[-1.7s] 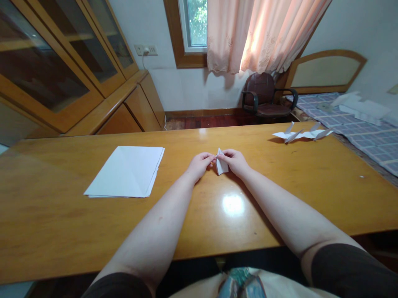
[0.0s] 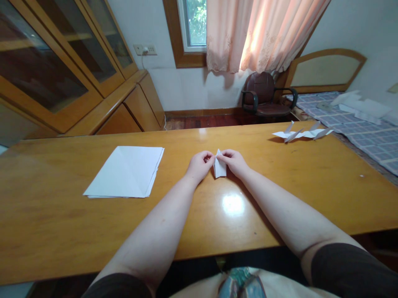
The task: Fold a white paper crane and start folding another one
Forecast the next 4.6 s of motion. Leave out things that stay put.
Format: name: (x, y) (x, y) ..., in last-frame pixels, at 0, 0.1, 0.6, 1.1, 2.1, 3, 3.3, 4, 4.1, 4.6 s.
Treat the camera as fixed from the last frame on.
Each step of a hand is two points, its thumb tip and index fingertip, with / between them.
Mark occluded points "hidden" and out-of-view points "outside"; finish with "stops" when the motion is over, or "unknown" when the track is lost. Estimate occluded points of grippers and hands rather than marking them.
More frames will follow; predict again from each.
white paper crane: (220, 165) (220, 165) (219, 163) (220, 164) (220, 163) (217, 157) (216, 159) (215, 159) stops
left hand: (215, 157)/(215, 160) (215, 157)/(215, 159) (217, 157)/(215, 158) (215, 156)/(216, 159) (215, 157)/(214, 158) (213, 154)/(210, 157) (214, 154)/(211, 156) (210, 154)/(210, 156) (210, 155)/(210, 156) (212, 153)/(209, 151)

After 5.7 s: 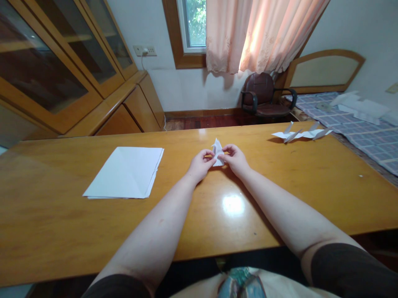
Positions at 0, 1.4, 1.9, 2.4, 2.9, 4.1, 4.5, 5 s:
left hand: (217, 160)/(213, 155) (211, 159)/(212, 158) (216, 158)/(209, 154) (215, 159)/(208, 155) (215, 157)/(207, 156) (212, 154)/(206, 153) (218, 160)/(216, 153) (211, 154)/(206, 146)
right hand: (219, 156)/(223, 151) (217, 158)/(223, 153) (217, 158)/(224, 152) (217, 158)/(224, 153) (217, 155)/(219, 157) (219, 153)/(219, 159) (219, 154)/(215, 152) (218, 155)/(218, 152)

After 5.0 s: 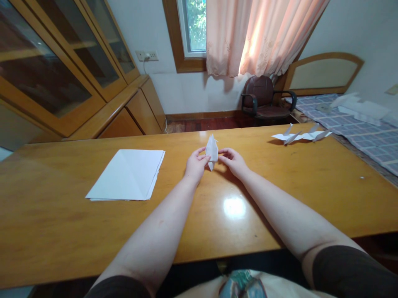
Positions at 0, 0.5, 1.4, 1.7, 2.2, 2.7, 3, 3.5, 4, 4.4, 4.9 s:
white paper crane: (211, 152) (215, 155) stops
left hand: (211, 156)/(206, 148) (213, 158)/(207, 150) (216, 161)/(214, 155) (216, 159)/(213, 158) (211, 162)/(213, 160) (218, 159)/(216, 158) (219, 161)/(217, 159) stops

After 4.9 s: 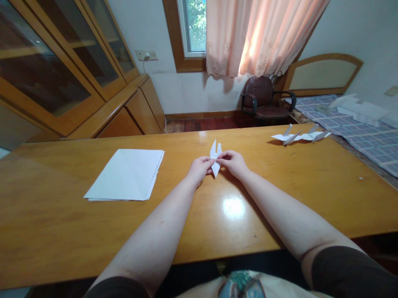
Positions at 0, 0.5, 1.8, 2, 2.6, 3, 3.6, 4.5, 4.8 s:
left hand: (217, 160)/(216, 162) (215, 158)/(214, 161) (216, 162)/(215, 164) (216, 161)/(214, 163) (216, 161)/(215, 161) (211, 156)/(212, 156) (214, 153)/(214, 157) (209, 153)/(207, 150) (212, 155)/(213, 156)
right hand: (217, 160)/(219, 158) (214, 169)/(218, 150) (216, 161)/(221, 166) (217, 161)/(221, 166) (218, 159)/(219, 166) (219, 157)/(219, 160) (225, 149)/(220, 148) (221, 155)/(219, 156) (221, 154)/(218, 158)

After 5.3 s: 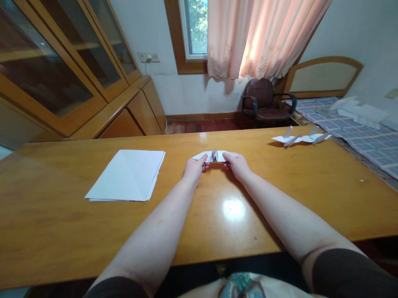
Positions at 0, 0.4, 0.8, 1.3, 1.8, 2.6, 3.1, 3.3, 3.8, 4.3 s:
white paper crane: (215, 156) (215, 156) (215, 156) (215, 156) (215, 156) (212, 155) (211, 155) (209, 157) (213, 172) (214, 167)
left hand: (208, 155)/(209, 156) (207, 155)/(207, 156) (207, 155)/(207, 157) (206, 155)/(207, 157) (205, 155)/(207, 156) (201, 152)/(202, 153) (200, 152)/(201, 153) (200, 153)/(201, 153) (210, 157)/(210, 157) (205, 154)/(205, 155)

